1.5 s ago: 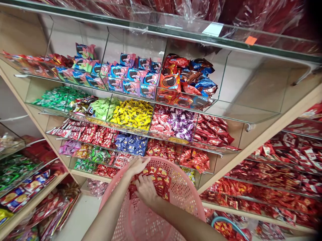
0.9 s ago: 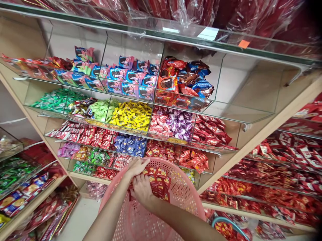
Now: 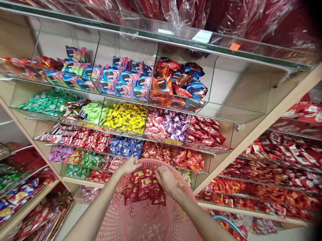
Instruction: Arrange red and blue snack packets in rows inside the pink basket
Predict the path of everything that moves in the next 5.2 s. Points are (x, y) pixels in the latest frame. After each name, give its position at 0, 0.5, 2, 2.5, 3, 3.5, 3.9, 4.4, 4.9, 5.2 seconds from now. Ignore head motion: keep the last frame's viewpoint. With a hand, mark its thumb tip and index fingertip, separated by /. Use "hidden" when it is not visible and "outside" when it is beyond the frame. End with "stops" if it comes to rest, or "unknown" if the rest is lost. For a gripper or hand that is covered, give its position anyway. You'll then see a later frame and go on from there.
red snack packet: hidden (160, 152) (141, 172) (136, 169) (137, 170) (139, 172) hidden hidden hidden hidden
left hand: (141, 164)/(136, 167) (135, 163)/(130, 166) stops
right hand: (158, 171)/(158, 173) (160, 153)/(158, 154) (144, 182)/(140, 166) (143, 176)/(134, 165) (140, 177)/(136, 163) (142, 167)/(141, 168) (147, 167)/(148, 162) (150, 162)/(145, 162) (139, 170)/(134, 170) (151, 169)/(148, 167)

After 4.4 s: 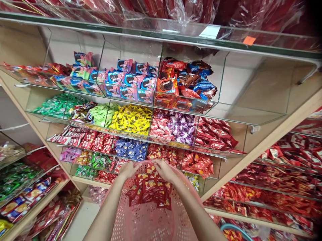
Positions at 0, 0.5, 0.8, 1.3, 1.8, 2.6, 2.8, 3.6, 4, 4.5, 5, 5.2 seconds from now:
pink plastic basket: (152, 204) (152, 204) (152, 205) (152, 205) (152, 205) (151, 201) (151, 203) (151, 203) (151, 203) (148, 209) (150, 218) (147, 216)
red snack packet: hidden hidden hidden hidden hidden hidden (158, 157) (155, 173) (154, 173) hidden hidden hidden
left hand: (141, 164)/(135, 169) (140, 164)/(134, 167) (142, 164)/(135, 168) (141, 164)/(134, 168) (141, 164)/(135, 168) (140, 164)/(135, 168) (141, 164)/(135, 169) (141, 164)/(135, 168) (141, 164)/(135, 167) (140, 167)/(134, 168) (139, 171)/(130, 177) (137, 171)/(129, 178)
right hand: (155, 165)/(151, 164) (144, 173)/(139, 173) (156, 172)/(153, 170) (150, 176)/(150, 170) (147, 178)/(147, 171) (157, 159)/(159, 153) (157, 157)/(160, 155) (159, 179)/(158, 171) (156, 177)/(157, 169) (165, 170)/(167, 166) (168, 174)/(167, 168) (167, 174)/(166, 167)

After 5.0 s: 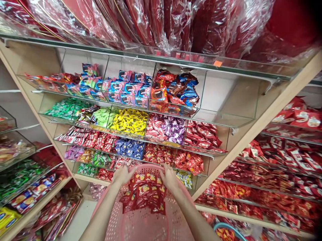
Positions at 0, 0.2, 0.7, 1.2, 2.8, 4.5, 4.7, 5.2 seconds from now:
pink plastic basket: (145, 206) (143, 204) (127, 192) (130, 196) (135, 189) (135, 194) stops
red snack packet: hidden hidden hidden hidden (153, 153) (130, 166) stops
left hand: (136, 167)/(128, 172) (135, 166)/(128, 173) (127, 158)/(120, 164) (129, 160)/(122, 165) (131, 156)/(125, 162) stops
right hand: (162, 169)/(162, 165) (161, 170)/(161, 164) (148, 166)/(150, 164) (150, 166)/(152, 163) (153, 150)/(153, 151) (142, 181)/(133, 165) (143, 180)/(133, 164) (145, 183)/(137, 162)

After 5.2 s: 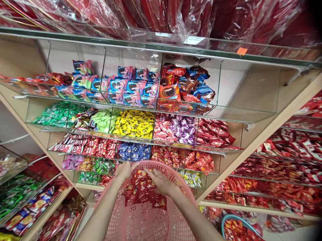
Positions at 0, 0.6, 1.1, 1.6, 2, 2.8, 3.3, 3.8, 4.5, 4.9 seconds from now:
pink plastic basket: (147, 204) (146, 203) (146, 198) (146, 199) (147, 199) (147, 201) (146, 206) stops
red snack packet: hidden hidden hidden hidden (163, 156) (159, 157) (151, 168) (143, 177) (139, 186) (139, 186)
right hand: (157, 190)/(146, 169) (160, 162)/(159, 159) (166, 159)/(166, 161) (164, 156)/(164, 158) (163, 156)/(164, 161) (164, 155)/(164, 154) (156, 166)/(155, 162) (145, 178)/(143, 173) (140, 189)/(137, 186) (140, 190)/(141, 188)

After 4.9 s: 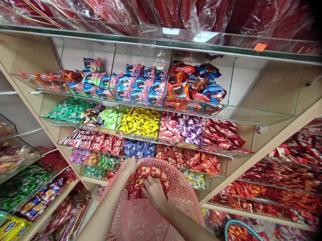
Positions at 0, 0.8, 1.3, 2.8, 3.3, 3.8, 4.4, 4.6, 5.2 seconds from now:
right hand: (144, 187)/(144, 186) (139, 190)/(139, 183) (138, 189)/(140, 182) (130, 198)/(129, 178) (136, 194)/(134, 175) (129, 198)/(129, 177) (131, 192)/(135, 172) (133, 189)/(136, 171) (143, 174)/(145, 164)

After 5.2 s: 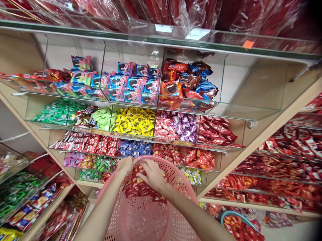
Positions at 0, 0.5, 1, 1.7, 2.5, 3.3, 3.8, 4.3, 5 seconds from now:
red snack packet: hidden hidden (173, 153) (165, 159) (159, 168) hidden hidden hidden hidden
red snack packet: hidden hidden hidden hidden hidden hidden (172, 154) (164, 154) (157, 164)
right hand: (140, 174)/(141, 164) (174, 153)/(171, 151) (175, 155)/(171, 151) (167, 165)/(164, 155) (164, 165)/(163, 159) (172, 157)/(173, 154) (173, 156)/(174, 151) (169, 155)/(168, 151) (159, 163)/(159, 156)

